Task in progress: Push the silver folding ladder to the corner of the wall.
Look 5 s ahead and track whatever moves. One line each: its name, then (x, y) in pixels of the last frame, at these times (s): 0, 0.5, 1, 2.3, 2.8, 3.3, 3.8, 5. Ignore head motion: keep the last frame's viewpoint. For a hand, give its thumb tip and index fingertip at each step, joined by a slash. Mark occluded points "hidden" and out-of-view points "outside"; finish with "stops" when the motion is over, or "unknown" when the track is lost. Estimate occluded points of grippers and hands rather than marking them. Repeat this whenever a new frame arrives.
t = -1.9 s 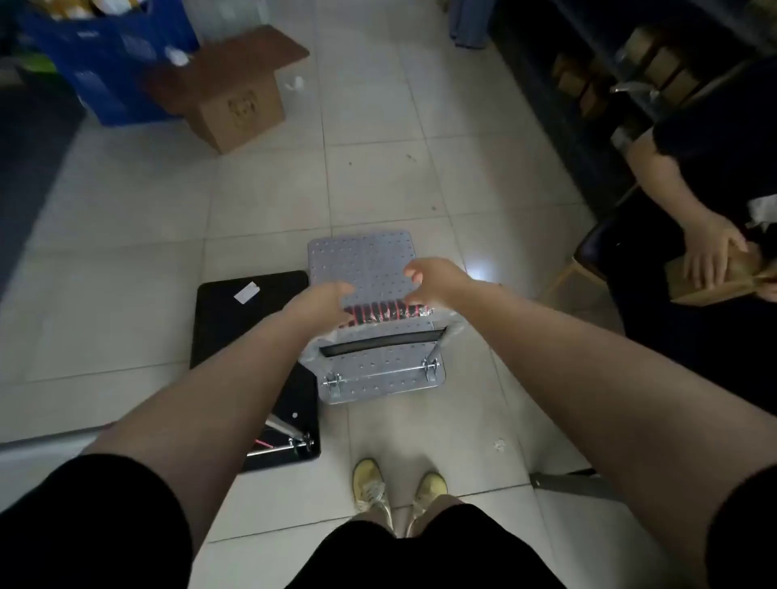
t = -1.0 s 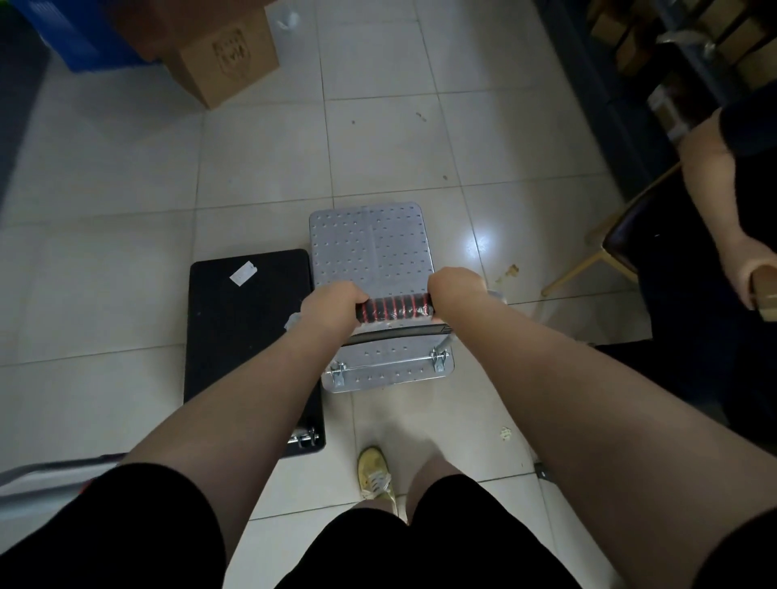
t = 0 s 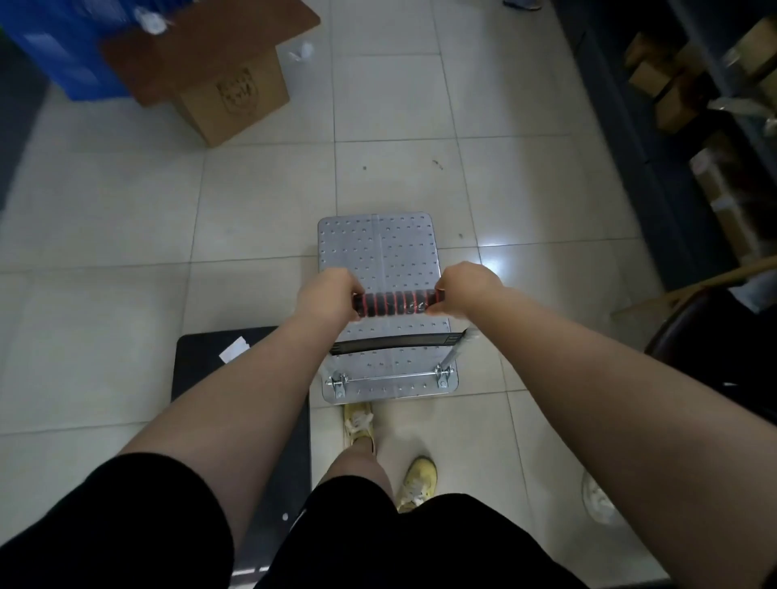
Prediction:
silver folding platform cart: (385, 308) (368, 187) (371, 77) outside outside outside outside outside
left hand: (355, 313)/(362, 303) (336, 189)/(346, 184) (340, 73)/(347, 72) outside outside outside outside outside
right hand: (426, 308)/(442, 300) (401, 195)/(418, 191) (398, 88)/(408, 84) outside outside outside outside outside

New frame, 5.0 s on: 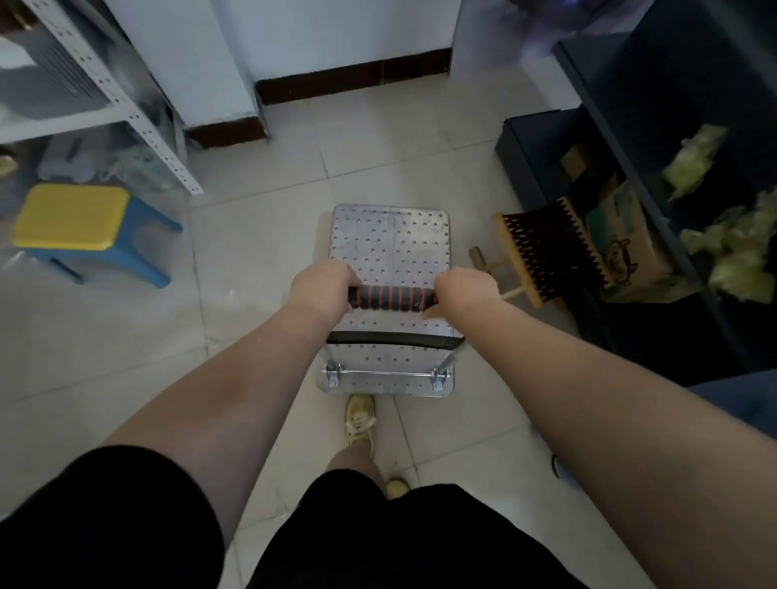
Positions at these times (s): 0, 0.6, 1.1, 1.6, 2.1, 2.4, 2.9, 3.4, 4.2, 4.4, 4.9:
silver folding platform cart: (388, 300) (411, 121) (439, 29) outside outside outside outside outside hidden hidden hidden
left hand: (344, 301)/(353, 295) (373, 127)/(379, 128) (414, 42)/(417, 45) outside outside outside outside outside outside outside unknown
right hand: (423, 311)/(442, 299) (436, 137)/(452, 131) (468, 43)/(482, 42) outside outside outside outside outside outside outside unknown

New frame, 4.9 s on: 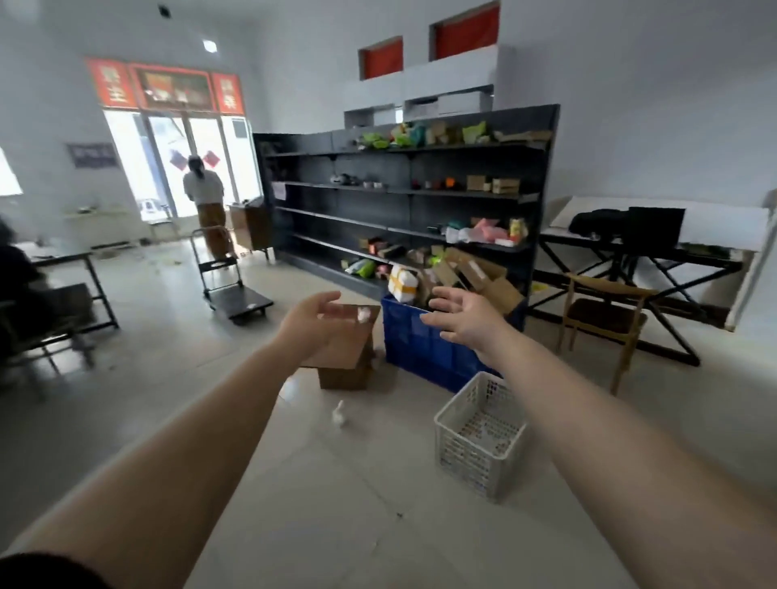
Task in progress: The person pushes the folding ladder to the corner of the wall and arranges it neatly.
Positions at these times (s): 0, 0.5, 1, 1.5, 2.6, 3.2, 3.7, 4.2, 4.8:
left hand: (352, 323)/(341, 294) (250, 307)/(232, 289) (223, 270)/(211, 261) (221, 249)/(212, 242) (171, 224)/(166, 222) (153, 218)/(149, 217) (142, 213)/(138, 212) (144, 208)/(141, 207) (142, 203)/(141, 203)
right hand: (420, 318)/(431, 290) (313, 286)/(316, 270) (273, 260)/(275, 251) (255, 240)/(257, 237) (193, 219)/(196, 218) (173, 214)/(174, 214) (160, 210)/(162, 210) (161, 205)/(162, 205) (156, 202)/(159, 202)

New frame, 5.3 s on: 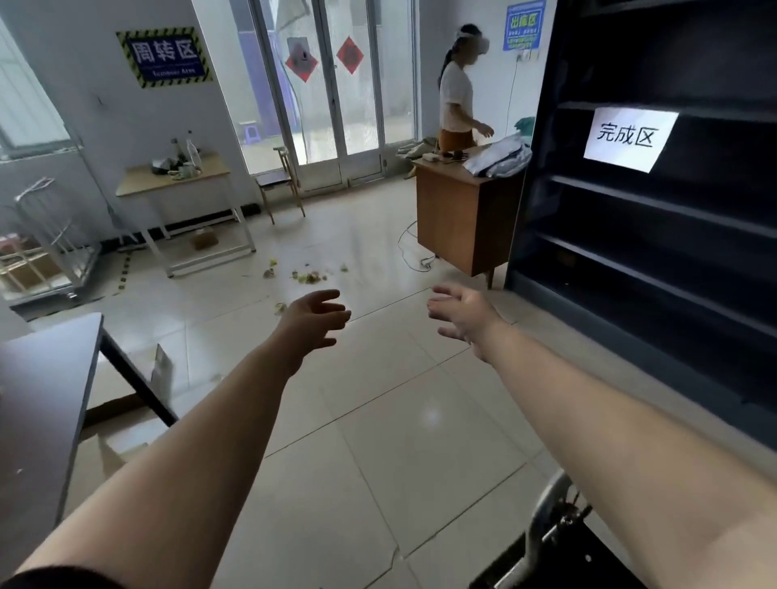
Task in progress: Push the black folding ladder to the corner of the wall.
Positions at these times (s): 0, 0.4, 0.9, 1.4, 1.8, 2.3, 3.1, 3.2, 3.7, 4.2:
black folding platform cart: (559, 561) (559, 561) (559, 561) (559, 561) (559, 561) (559, 561) (559, 561) (559, 561) (639, 456) (673, 489)
left hand: (349, 313)/(341, 292) (392, 229)/(391, 217) (472, 191)/(480, 182) (609, 190)/(627, 184) (714, 222)/(747, 222) (733, 301)/(776, 317) (623, 422)/(656, 453) (615, 424)/(640, 454) (618, 426)/(626, 434) (663, 465)/(673, 478)
right hand: (429, 303)/(431, 290) (451, 228)/(456, 223) (520, 206)/(534, 203) (657, 213)/(680, 213) (741, 251)/outside (716, 311)/(751, 336) (606, 442)/(634, 480) (594, 443)/(618, 480) (590, 450)/(582, 464) (625, 510)/(616, 517)

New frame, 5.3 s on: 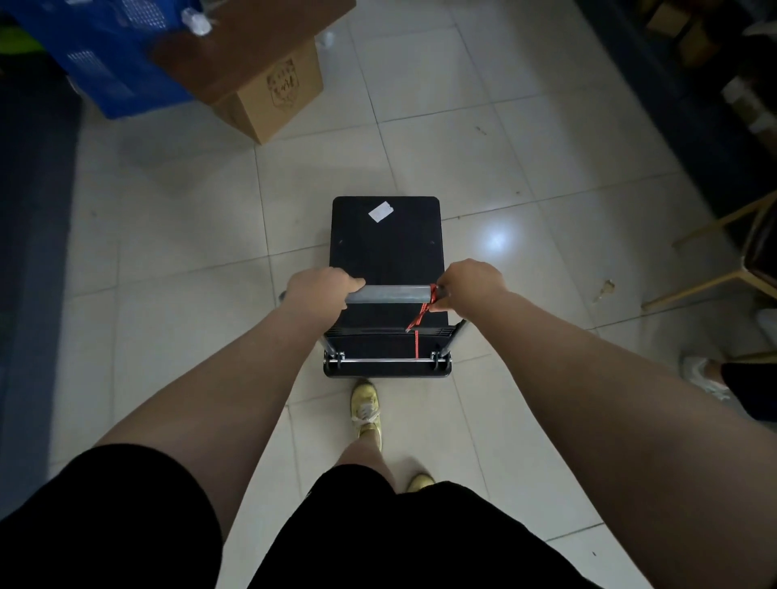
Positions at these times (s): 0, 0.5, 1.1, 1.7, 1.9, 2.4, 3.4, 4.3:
black folding platform cart: (387, 287) (382, 210) (391, 116) (396, 34) (402, 10) outside outside outside
right hand: (433, 301)/(443, 299) (412, 173)/(425, 175) (423, 46)/(432, 52) outside outside outside outside outside

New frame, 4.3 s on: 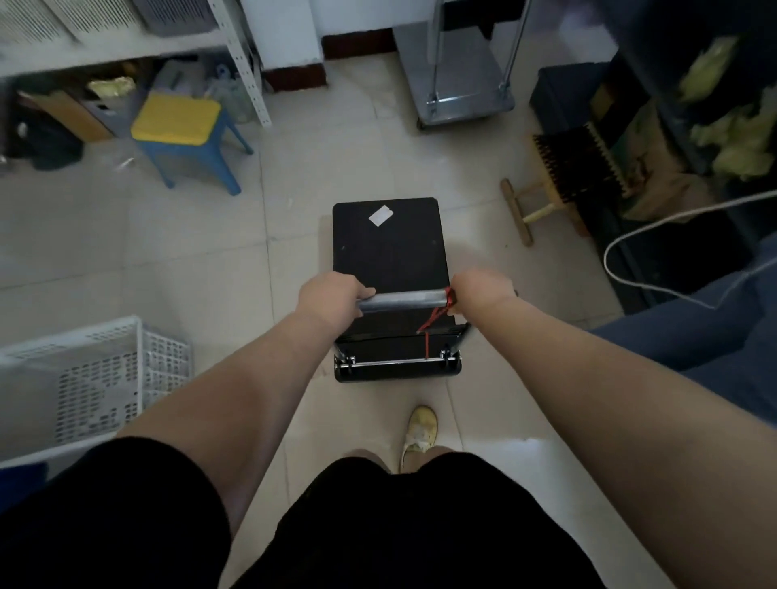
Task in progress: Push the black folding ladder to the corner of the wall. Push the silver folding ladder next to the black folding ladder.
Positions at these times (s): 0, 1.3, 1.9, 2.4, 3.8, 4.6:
silver folding platform cart: (458, 73) (458, 73) (458, 73) (458, 73) (458, 73) outside
black folding platform cart: (393, 289) (363, 79) (355, 40) (367, 30) outside outside
left hand: (357, 304)/(372, 285) outside outside outside outside outside
right hand: (455, 306)/(459, 300) (397, 4)/(398, 7) outside outside outside outside

